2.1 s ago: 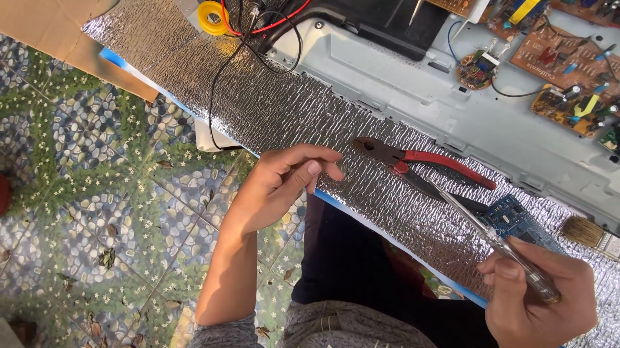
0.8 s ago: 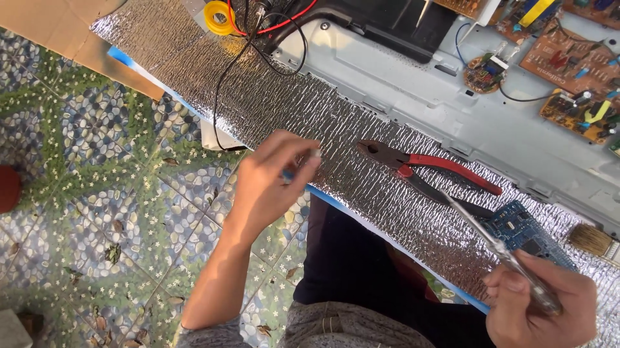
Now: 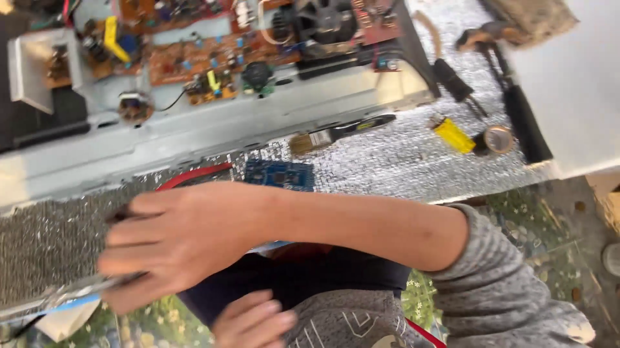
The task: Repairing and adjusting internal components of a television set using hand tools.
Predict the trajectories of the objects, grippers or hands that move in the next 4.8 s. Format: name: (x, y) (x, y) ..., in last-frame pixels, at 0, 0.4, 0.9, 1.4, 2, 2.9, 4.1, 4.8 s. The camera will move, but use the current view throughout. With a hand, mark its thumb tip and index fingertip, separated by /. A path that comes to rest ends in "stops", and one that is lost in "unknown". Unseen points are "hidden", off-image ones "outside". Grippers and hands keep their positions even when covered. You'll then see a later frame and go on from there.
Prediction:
clear-handled tester screwdriver: (68, 293) (73, 298) outside (281, 163) (328, 168) (291, 173) stops
small white and metal connector: hidden hidden hidden (171, 80) (190, 101) (180, 66) hidden (197, 48)
left hand: (289, 330)/(283, 322) (443, 304)/(425, 306) (264, 132)/(269, 119) (175, 91)/(155, 72) (197, 116)/(184, 100) (177, 78)/(172, 54) (184, 47)/(188, 46) (176, 44)/(189, 42)
right hand: (125, 260)/(129, 270) (139, 277)/(135, 283) (348, 81)/(330, 60) (300, 179)/(300, 151) (340, 187)/(331, 161) (295, 191)/(296, 167) stops

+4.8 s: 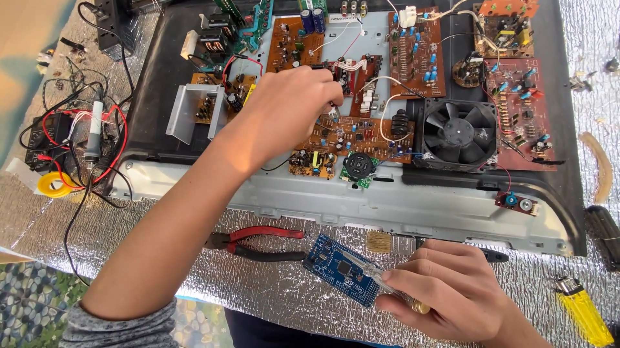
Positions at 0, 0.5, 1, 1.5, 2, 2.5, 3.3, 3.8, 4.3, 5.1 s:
small white and metal connector: (333, 112) (332, 107) (336, 112) (343, 119) (342, 100) (334, 114) hidden hidden hidden hidden
left hand: (316, 106)/(328, 106) (323, 104)/(333, 102) (328, 110)/(339, 105) (334, 119)/(347, 115) (329, 99)/(334, 93) (315, 111)/(324, 106) (324, 112)/(321, 111) stops

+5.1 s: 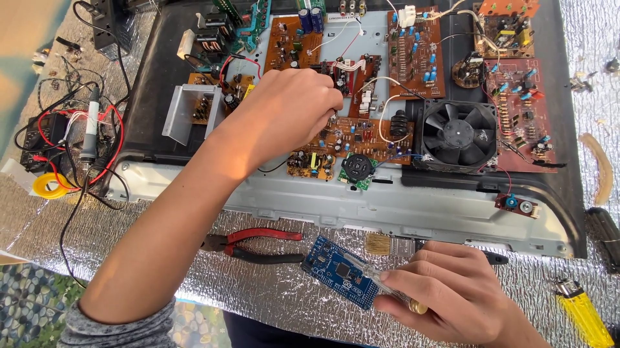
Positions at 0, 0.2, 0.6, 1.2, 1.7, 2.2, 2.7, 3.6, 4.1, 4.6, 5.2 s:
clear-handled tester screwdriver: (376, 276) (375, 274) (375, 273) (375, 273) (376, 271) (376, 272) (375, 271) (374, 271) (378, 273) (388, 271) (403, 257)
small white and metal connector: hidden hidden hidden (334, 115) (335, 115) (336, 115) hidden hidden hidden (302, 175) (257, 140)
left hand: (323, 110)/(321, 111) (323, 110)/(319, 113) (323, 111)/(320, 112) (322, 108)/(319, 111) (323, 108)/(321, 109) (327, 109)/(321, 111) (328, 111)/(325, 112) (327, 107)/(324, 113) (322, 106)/(326, 103) (295, 170)/(306, 158) (250, 130)/(260, 129)
right hand: (374, 296)/(384, 277) (374, 297)/(384, 278) (374, 294)/(384, 278) (374, 294)/(385, 276) (375, 293)/(385, 276) (375, 292)/(386, 274) (376, 291)/(386, 273) (374, 292)/(386, 273) (376, 287)/(388, 270) (383, 284)/(397, 266) (396, 273)/(411, 252)

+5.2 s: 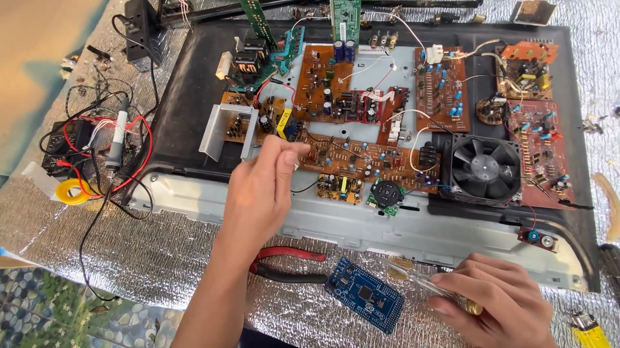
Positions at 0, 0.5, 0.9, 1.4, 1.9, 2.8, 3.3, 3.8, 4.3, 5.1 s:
clear-handled tester screwdriver: (429, 282) (427, 280) (427, 281) (428, 282) (432, 280) (443, 252) (444, 253) stops
small white and metal connector: (298, 162) (303, 166) (303, 167) (306, 167) (306, 166) (372, 210) stops
left hand: (294, 154)/(300, 152) (301, 154)/(298, 156) (303, 153)/(300, 156) (303, 154)/(303, 155) (306, 155)/(306, 156) (370, 219)/(357, 213) stops
right hand: (422, 298)/(437, 279) (423, 294)/(438, 276) (423, 294)/(438, 277) (425, 295)/(440, 277) (430, 292)/(445, 274) (445, 271)/(462, 253) (449, 271)/(467, 254) (451, 268)/(471, 254) stops

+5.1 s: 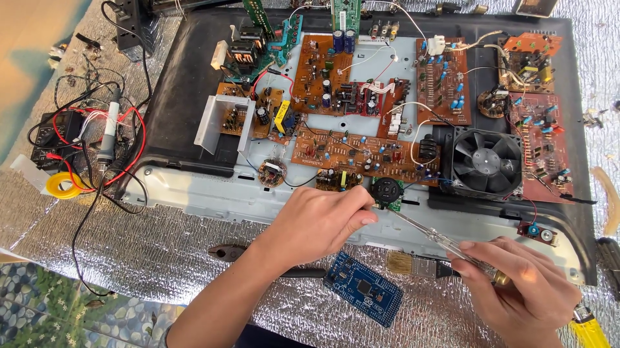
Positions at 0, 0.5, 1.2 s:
clear-handled tester screwdriver: (449, 244) (455, 263) (472, 252)
left hand: (374, 216)/(360, 208) (376, 219)/(364, 208) (374, 206)/(369, 189)
right hand: (451, 260)/(474, 246) (463, 280)/(492, 265) (484, 267)/(507, 254)

